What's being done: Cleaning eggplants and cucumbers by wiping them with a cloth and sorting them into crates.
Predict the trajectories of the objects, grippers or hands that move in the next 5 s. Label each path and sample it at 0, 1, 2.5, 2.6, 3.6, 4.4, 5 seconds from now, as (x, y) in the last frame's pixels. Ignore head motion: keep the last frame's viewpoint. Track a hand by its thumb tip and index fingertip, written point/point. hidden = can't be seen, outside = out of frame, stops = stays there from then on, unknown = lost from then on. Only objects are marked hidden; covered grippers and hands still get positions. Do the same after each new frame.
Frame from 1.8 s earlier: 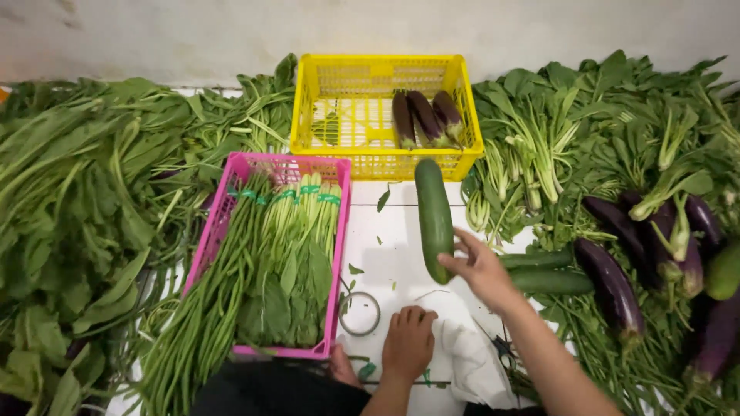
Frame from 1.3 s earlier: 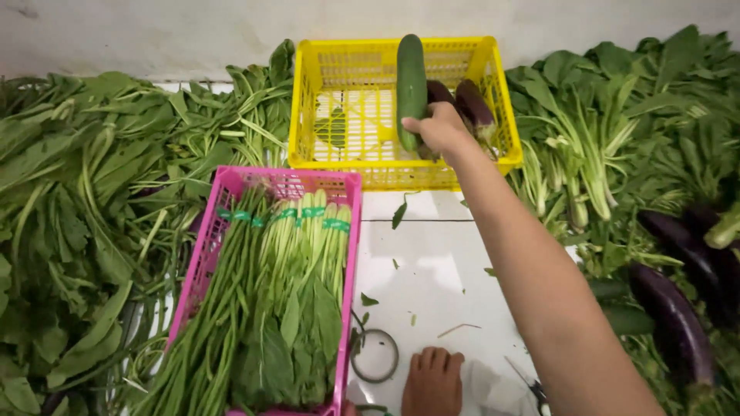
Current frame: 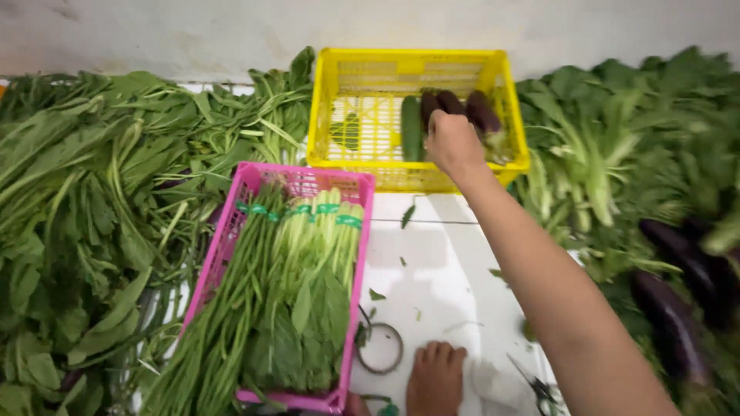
green cucumber with pale tip: (613, 313) (613, 313) (625, 316) (622, 312) (444, 325) (452, 332) (467, 338)
white cloth: (491, 387) (497, 394) (532, 399) (532, 400) (515, 382) (512, 341) (480, 358)
left hand: (459, 367)/(460, 355) (496, 396)/(499, 379) (610, 340)/(620, 315) (614, 335)/(623, 306) (441, 341)/(435, 320) (445, 356)/(442, 329) (458, 360)/(473, 349)
right hand: (436, 134)/(436, 133) (511, 387)/(510, 355) (538, 373)/(544, 350) (539, 373)/(539, 358) (527, 380)/(534, 350) (526, 353)/(517, 346) (485, 415)/(477, 368)

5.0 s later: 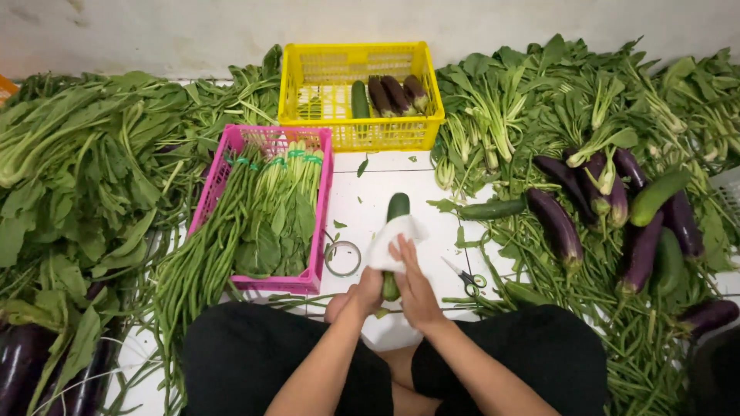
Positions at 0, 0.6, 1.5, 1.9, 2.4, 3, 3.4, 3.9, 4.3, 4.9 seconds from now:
green cucumber with pale tip: (394, 246) (397, 247) (397, 253) (397, 251) (394, 247) (398, 261) (375, 241) (377, 244) (396, 250) (391, 247)
white cloth: (393, 240) (398, 230) (403, 222) (407, 212) (392, 234) (408, 216) (380, 228) (381, 232) (405, 218) (396, 236)
left hand: (382, 251)/(395, 247) (384, 252)/(392, 248) (393, 247)/(387, 240) (389, 241)/(389, 236) (385, 247)/(393, 241) (401, 242)/(392, 243) (385, 247)/(385, 242) (369, 249)/(378, 241) (391, 247)/(390, 238) (383, 246)/(381, 234)
right hand: (397, 273)/(390, 245) (401, 262)/(393, 233) (408, 254)/(408, 227) (406, 246)/(399, 218) (407, 268)/(396, 238) (412, 252)/(401, 222) (398, 274)/(381, 246) (399, 279)/(382, 251) (411, 263)/(395, 237) (408, 276)/(396, 250)

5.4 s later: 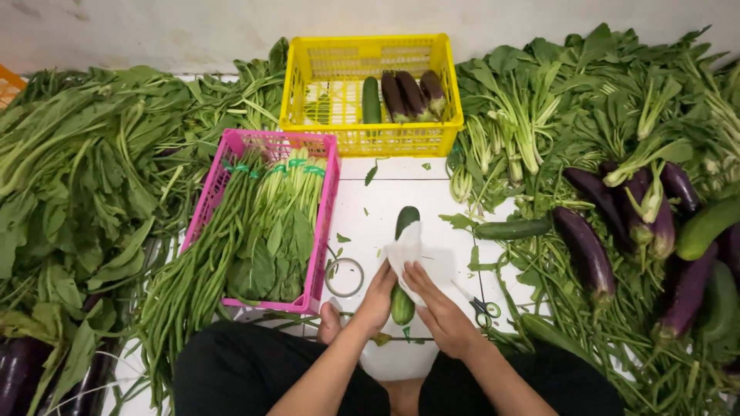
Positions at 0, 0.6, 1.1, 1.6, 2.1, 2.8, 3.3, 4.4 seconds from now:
green cucumber with pale tip: (405, 265) (398, 266) (396, 263) (411, 285) (424, 290) (426, 300) (443, 282) (426, 288)
white cloth: (406, 253) (400, 257) (402, 258) (426, 239) (444, 226) hidden hidden (455, 231)
left hand: (394, 270)/(398, 255) (385, 277)/(392, 264) (391, 274)/(396, 267) (398, 274)/(403, 268) (413, 275)/(414, 266) (440, 311)/(426, 261) (435, 295)/(429, 260) (414, 279)/(424, 269)
right hand: (417, 307)/(404, 275) (410, 312)/(396, 279) (413, 322)/(393, 287) (426, 295)/(410, 260) (449, 245)/(434, 229) (440, 291)/(452, 299) (489, 240)/(481, 242) (452, 249)/(439, 226)

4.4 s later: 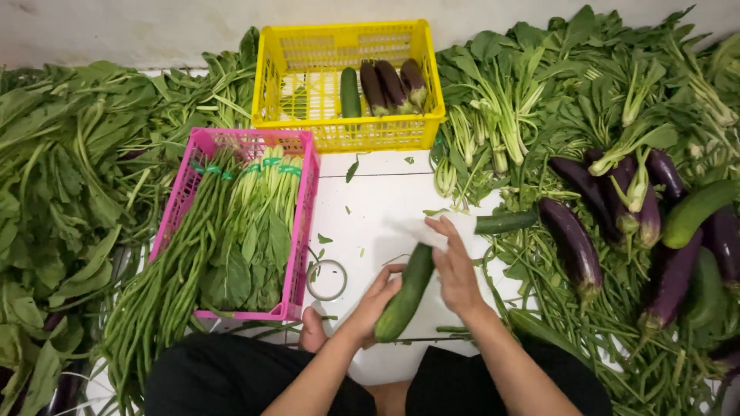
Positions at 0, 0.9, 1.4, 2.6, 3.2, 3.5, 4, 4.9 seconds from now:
green cucumber with pale tip: (412, 288) (383, 262) (369, 254) (391, 261) (382, 256) (380, 252) (388, 259) (389, 256)
white cloth: (439, 229) (382, 244) (366, 256) (400, 226) (399, 271) (382, 241) (387, 241) (385, 250)
left hand: (399, 278)/(409, 268) (371, 265)/(381, 249) (369, 261)/(380, 246) (379, 260)/(386, 244) (368, 261)/(375, 245) (368, 263)/(373, 246) (373, 269)/(369, 246) (380, 269)/(365, 249)
right hand: (436, 248)/(423, 224) (384, 294)/(373, 267) (384, 297)/(368, 268) (396, 274)/(407, 234) (379, 316)/(391, 279) (377, 299)/(391, 247) (376, 289)/(398, 240) (374, 308)/(395, 244)

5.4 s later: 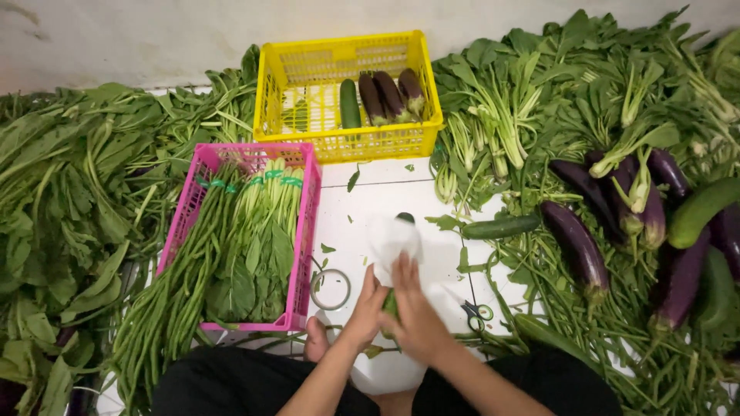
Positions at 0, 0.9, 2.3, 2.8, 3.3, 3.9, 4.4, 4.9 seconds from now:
green cucumber with pale tip: (398, 274) (430, 307) (407, 290) (407, 294) (406, 299) (411, 300) (415, 285) (418, 289)
white cloth: (394, 244) (412, 269) (431, 226) (456, 240) hidden hidden (452, 254) (432, 238)
left hand: (384, 289)/(372, 265) (412, 307)/(403, 279) (401, 287)/(400, 258) (409, 292)/(399, 260) (415, 306)/(393, 258) (414, 311)/(397, 263) (407, 293)/(404, 258) (406, 294)/(409, 269)
right hand: (376, 305)/(397, 254) (485, 233)/(436, 259) (401, 280)/(417, 232) (407, 278)/(424, 235) (405, 283)/(420, 284) (423, 282)/(426, 279) (465, 242)/(452, 237) (455, 242)/(440, 242)

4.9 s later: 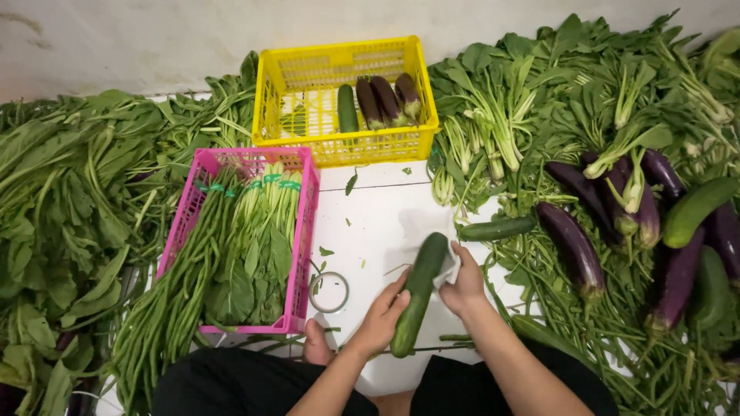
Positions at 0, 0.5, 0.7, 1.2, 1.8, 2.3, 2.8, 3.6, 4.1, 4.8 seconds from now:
green cucumber with pale tip: (419, 291) (417, 295) (385, 274) (383, 274) (376, 275) (385, 280) (405, 286) (425, 303) (420, 298) (384, 276)
white cloth: (432, 240) (450, 231) (394, 259) (386, 266) (376, 267) (387, 247) (421, 275) (414, 282) (439, 232) (386, 245)
left hand: (406, 296)/(410, 272) (404, 291)/(410, 275) (379, 276)/(382, 257) (347, 296)/(351, 285) (362, 286)/(378, 280) (373, 280)/(387, 272) (390, 286)/(384, 258) (404, 303)/(412, 281) (406, 293)/(408, 267) (368, 277)/(375, 273)
right hand: (456, 245)/(440, 244) (470, 244)/(452, 237) (397, 302)/(385, 274) (402, 304)/(385, 271) (390, 309)/(371, 287) (387, 296)/(373, 282) (429, 272)/(417, 254) (476, 234)/(433, 247) (451, 252)/(436, 241) (397, 301)/(380, 279)

